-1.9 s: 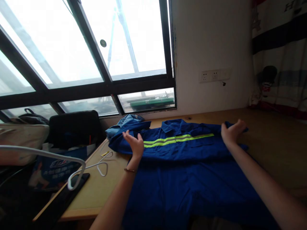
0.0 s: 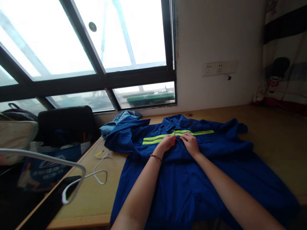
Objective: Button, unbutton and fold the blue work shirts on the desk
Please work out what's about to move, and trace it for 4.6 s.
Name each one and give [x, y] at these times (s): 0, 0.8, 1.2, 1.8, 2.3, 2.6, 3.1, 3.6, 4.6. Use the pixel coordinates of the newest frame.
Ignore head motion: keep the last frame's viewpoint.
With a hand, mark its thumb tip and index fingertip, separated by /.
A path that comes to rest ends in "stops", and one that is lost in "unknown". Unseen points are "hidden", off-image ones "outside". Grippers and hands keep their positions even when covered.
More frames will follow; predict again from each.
right hand: [181, 137]/[179, 138] [180, 139]/[178, 141] [179, 140]/[177, 141] [180, 138]/[177, 139] [180, 139]/[178, 140] [181, 140]/[174, 135] [181, 141]/[175, 137] [185, 137]/[181, 136] [189, 134]/[190, 123]

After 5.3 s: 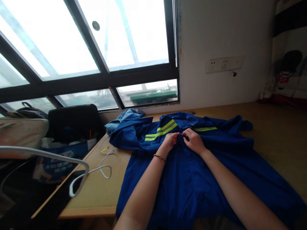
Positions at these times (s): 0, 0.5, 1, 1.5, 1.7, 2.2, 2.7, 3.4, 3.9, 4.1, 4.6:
dark blue work shirt with reflective stripes: [189, 161] [189, 162] [189, 162] [189, 162] [189, 162] [189, 162] [189, 161] [190, 161] [189, 158] [187, 155] [188, 154]
left hand: [179, 133]/[177, 136] [179, 134]/[175, 137] [178, 134]/[175, 137] [180, 136]/[177, 139] [181, 137]/[181, 138] [182, 137]/[184, 135] [182, 137]/[183, 134] [176, 134]/[178, 131] [178, 135]/[178, 131] [177, 132]/[177, 128] [182, 135]/[183, 133]
right hand: [185, 137]/[183, 136] [183, 137]/[180, 137] [183, 137]/[181, 138] [184, 139]/[178, 133] [185, 140]/[178, 134] [185, 137]/[182, 135] [186, 136]/[184, 137] [200, 126]/[198, 124] [194, 134]/[192, 130] [183, 140]/[182, 134] [188, 142]/[187, 141]

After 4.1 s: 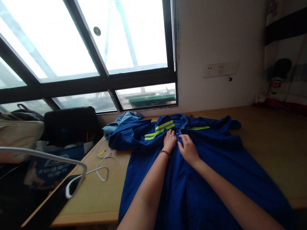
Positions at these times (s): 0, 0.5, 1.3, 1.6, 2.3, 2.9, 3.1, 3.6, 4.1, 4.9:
left hand: [175, 135]/[175, 132] [180, 139]/[181, 136] [181, 143]/[180, 144] [180, 143]/[179, 144] [179, 144]/[178, 143] [177, 144]/[177, 140] [177, 144]/[178, 141] [180, 143]/[178, 137] [177, 136]/[179, 135] [186, 147]/[186, 146]
right hand: [181, 143]/[180, 137] [186, 145]/[186, 144] [184, 149]/[186, 149] [183, 147]/[184, 148] [182, 146]/[183, 148] [184, 150]/[180, 146] [185, 150]/[183, 149] [191, 141]/[192, 142] [203, 131]/[200, 132] [193, 130]/[192, 126]

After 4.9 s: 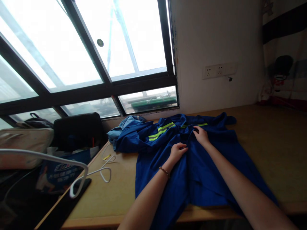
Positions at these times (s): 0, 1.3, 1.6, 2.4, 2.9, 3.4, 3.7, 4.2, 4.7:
left hand: [188, 149]/[188, 148] [181, 142]/[178, 146] [181, 142]/[177, 146] [185, 147]/[186, 146] [185, 146]/[186, 145] [183, 144]/[183, 146] [168, 139]/[169, 141] [192, 146]/[194, 140] [189, 147]/[188, 150]
right hand: [195, 132]/[193, 128] [185, 145]/[183, 145] [185, 145]/[184, 147] [188, 145]/[184, 144] [188, 145]/[187, 145] [193, 140]/[194, 141] [202, 135]/[203, 136] [204, 134]/[206, 135] [202, 136]/[202, 133]

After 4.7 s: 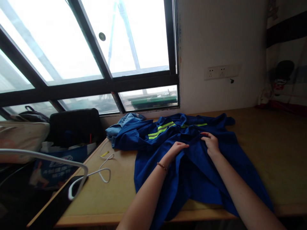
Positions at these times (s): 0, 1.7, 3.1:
left hand: [190, 146]/[189, 150] [180, 140]/[181, 141] [181, 145]/[182, 139]
right hand: [203, 136]/[203, 133] [184, 143]/[183, 145] [198, 134]/[201, 131]

